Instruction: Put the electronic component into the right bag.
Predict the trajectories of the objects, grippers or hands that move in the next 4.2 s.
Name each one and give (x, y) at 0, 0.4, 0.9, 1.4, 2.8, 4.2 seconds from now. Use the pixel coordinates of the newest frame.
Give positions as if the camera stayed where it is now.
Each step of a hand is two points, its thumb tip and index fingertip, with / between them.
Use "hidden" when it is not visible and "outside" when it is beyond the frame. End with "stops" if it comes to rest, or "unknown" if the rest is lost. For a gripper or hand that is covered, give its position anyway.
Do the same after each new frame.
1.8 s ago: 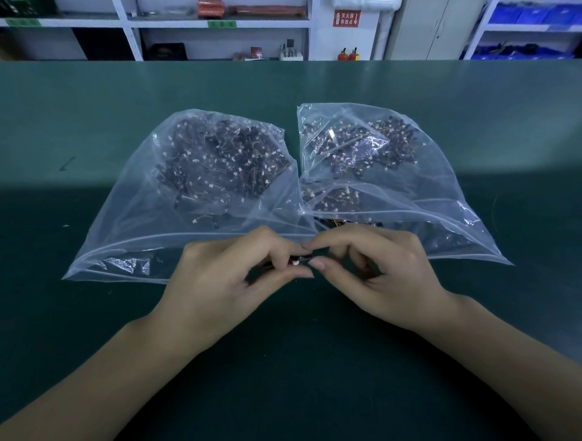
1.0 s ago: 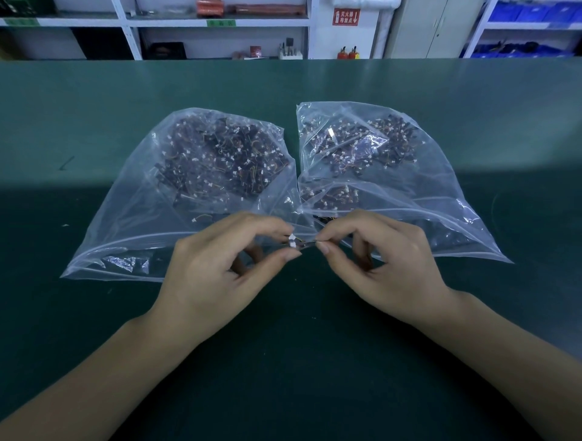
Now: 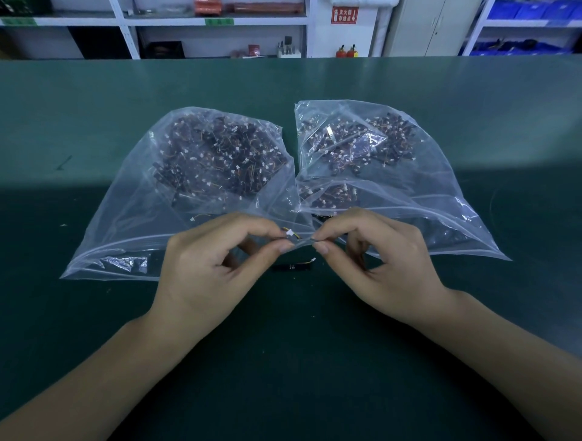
small black circuit strip with wired white plug: (300, 238) (304, 242) (304, 244) (307, 249) (359, 235) hidden
small black circuit strip with wired white plug: (294, 266) (294, 266) (294, 266) (294, 266) (302, 268) (307, 253)
left hand: (282, 238)/(279, 234) (283, 244)/(281, 244) (285, 244)/(281, 249) (293, 250)/(289, 248) (292, 264)/(281, 272) (283, 246)/(281, 258)
right hand: (325, 238)/(323, 236) (322, 239)/(322, 237) (321, 240)/(321, 239) (320, 251)/(323, 249) (345, 227)/(337, 226) (314, 255)/(318, 252)

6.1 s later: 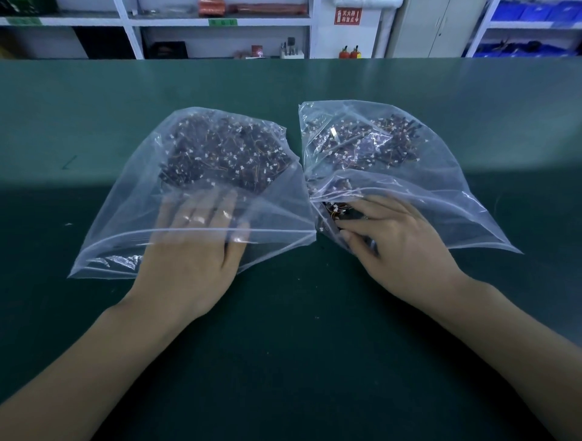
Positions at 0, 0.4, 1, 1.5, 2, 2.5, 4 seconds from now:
small black circuit strip with wired white plug: hidden hidden hidden (293, 261) (302, 248) (314, 248) (315, 243)
right hand: (350, 233)/(342, 229) (353, 217)/(339, 211) (339, 233)/(325, 228) (310, 275)/(309, 247) (325, 239)/(324, 237) (336, 234)/(336, 234) (328, 241)/(334, 244)

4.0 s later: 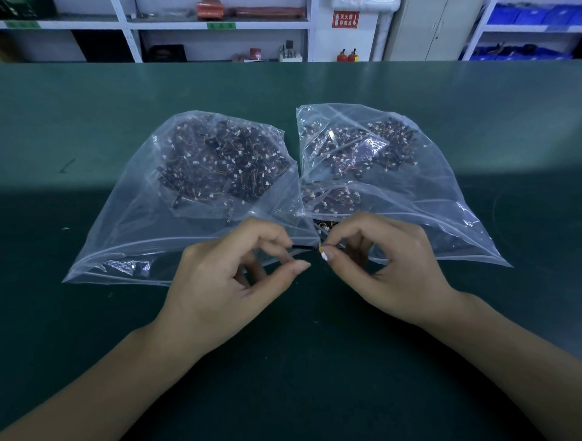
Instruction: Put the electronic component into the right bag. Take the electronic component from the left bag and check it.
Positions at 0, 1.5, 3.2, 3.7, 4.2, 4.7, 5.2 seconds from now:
small black circuit strip with wired white plug: (314, 247) (351, 231) hidden hidden hidden hidden hidden
small black circuit strip with wired white plug: hidden hidden (276, 253) (309, 260) (309, 252) (309, 255) (309, 257)
left hand: (298, 258)/(283, 243) (238, 227)/(224, 224) (267, 250)/(263, 254) unknown
right hand: (326, 245)/(332, 248) (364, 235)/(354, 232) (332, 248)/(321, 231) (313, 261)/(312, 254) (330, 247)/(327, 245) (325, 249)/(320, 249) (326, 251)/(321, 252)

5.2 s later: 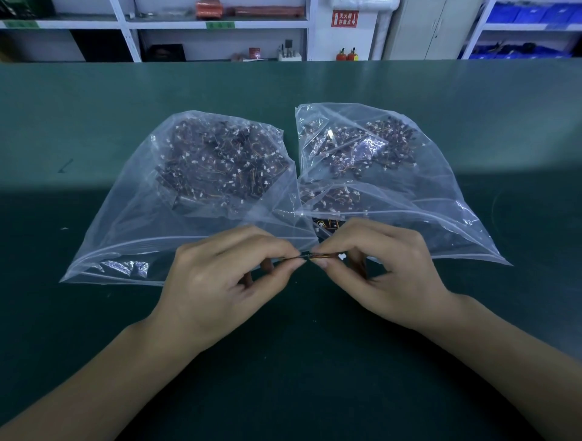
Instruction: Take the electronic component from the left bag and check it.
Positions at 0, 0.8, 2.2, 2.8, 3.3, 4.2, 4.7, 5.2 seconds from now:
small black circuit strip with wired white plug: (308, 256) (359, 233) hidden hidden hidden hidden hidden hidden
left hand: (289, 252)/(285, 253) (289, 247)/(237, 288) unknown
right hand: (325, 250)/(320, 252) (358, 239)/(370, 235) (352, 236)/(329, 242) (351, 236)/(328, 248) (349, 236)/(326, 246) (319, 249)/(320, 252) (322, 251)/(320, 254) (318, 255)/(319, 258)

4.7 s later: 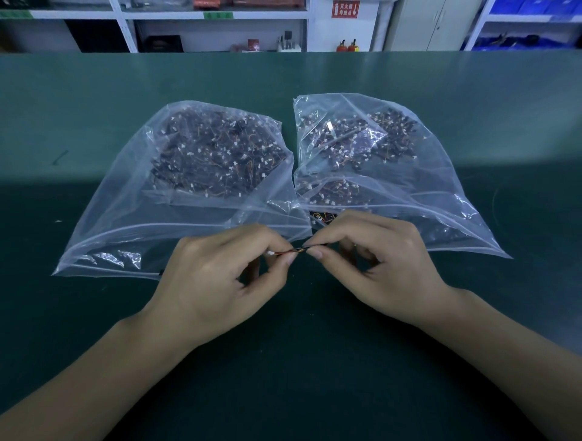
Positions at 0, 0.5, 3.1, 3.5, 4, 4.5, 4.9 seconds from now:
left hand: (282, 247)/(280, 255) (283, 251)/(279, 260) (224, 225)/(233, 201) (236, 217)/(249, 218) unknown
right hand: (319, 244)/(318, 247) (315, 248)/(316, 251) (346, 227)/(331, 235) (345, 227)/(328, 235) (325, 241)/(319, 222) (321, 238)/(318, 228) (322, 238)/(320, 234)

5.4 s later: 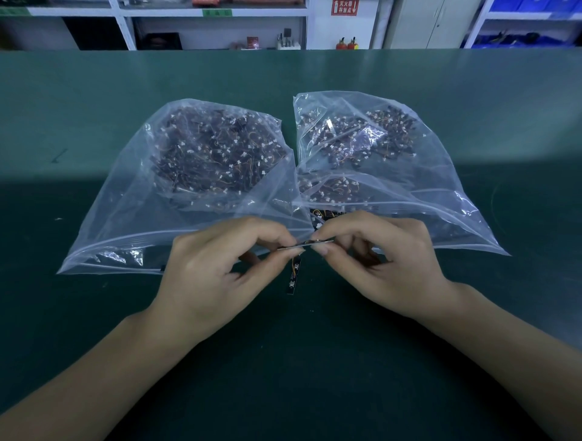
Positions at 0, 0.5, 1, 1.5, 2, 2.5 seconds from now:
small black circuit strip with wired white plug: (306, 244) (316, 244) (349, 220) (343, 223) hidden hidden
small black circuit strip with wired white plug: (294, 275) (294, 275) (295, 273) (296, 271) (303, 271) (305, 269)
left hand: (287, 241)/(279, 239) (297, 251)/(292, 227) (304, 265)/(282, 275) (311, 290)/(275, 281) (290, 268)/(277, 280) (293, 268)/(281, 270)
right hand: (322, 234)/(319, 233) (325, 239)/(333, 244) (350, 226)/(359, 227) (341, 228)/(336, 225) (348, 232)/(320, 216) (316, 249)/(315, 247)

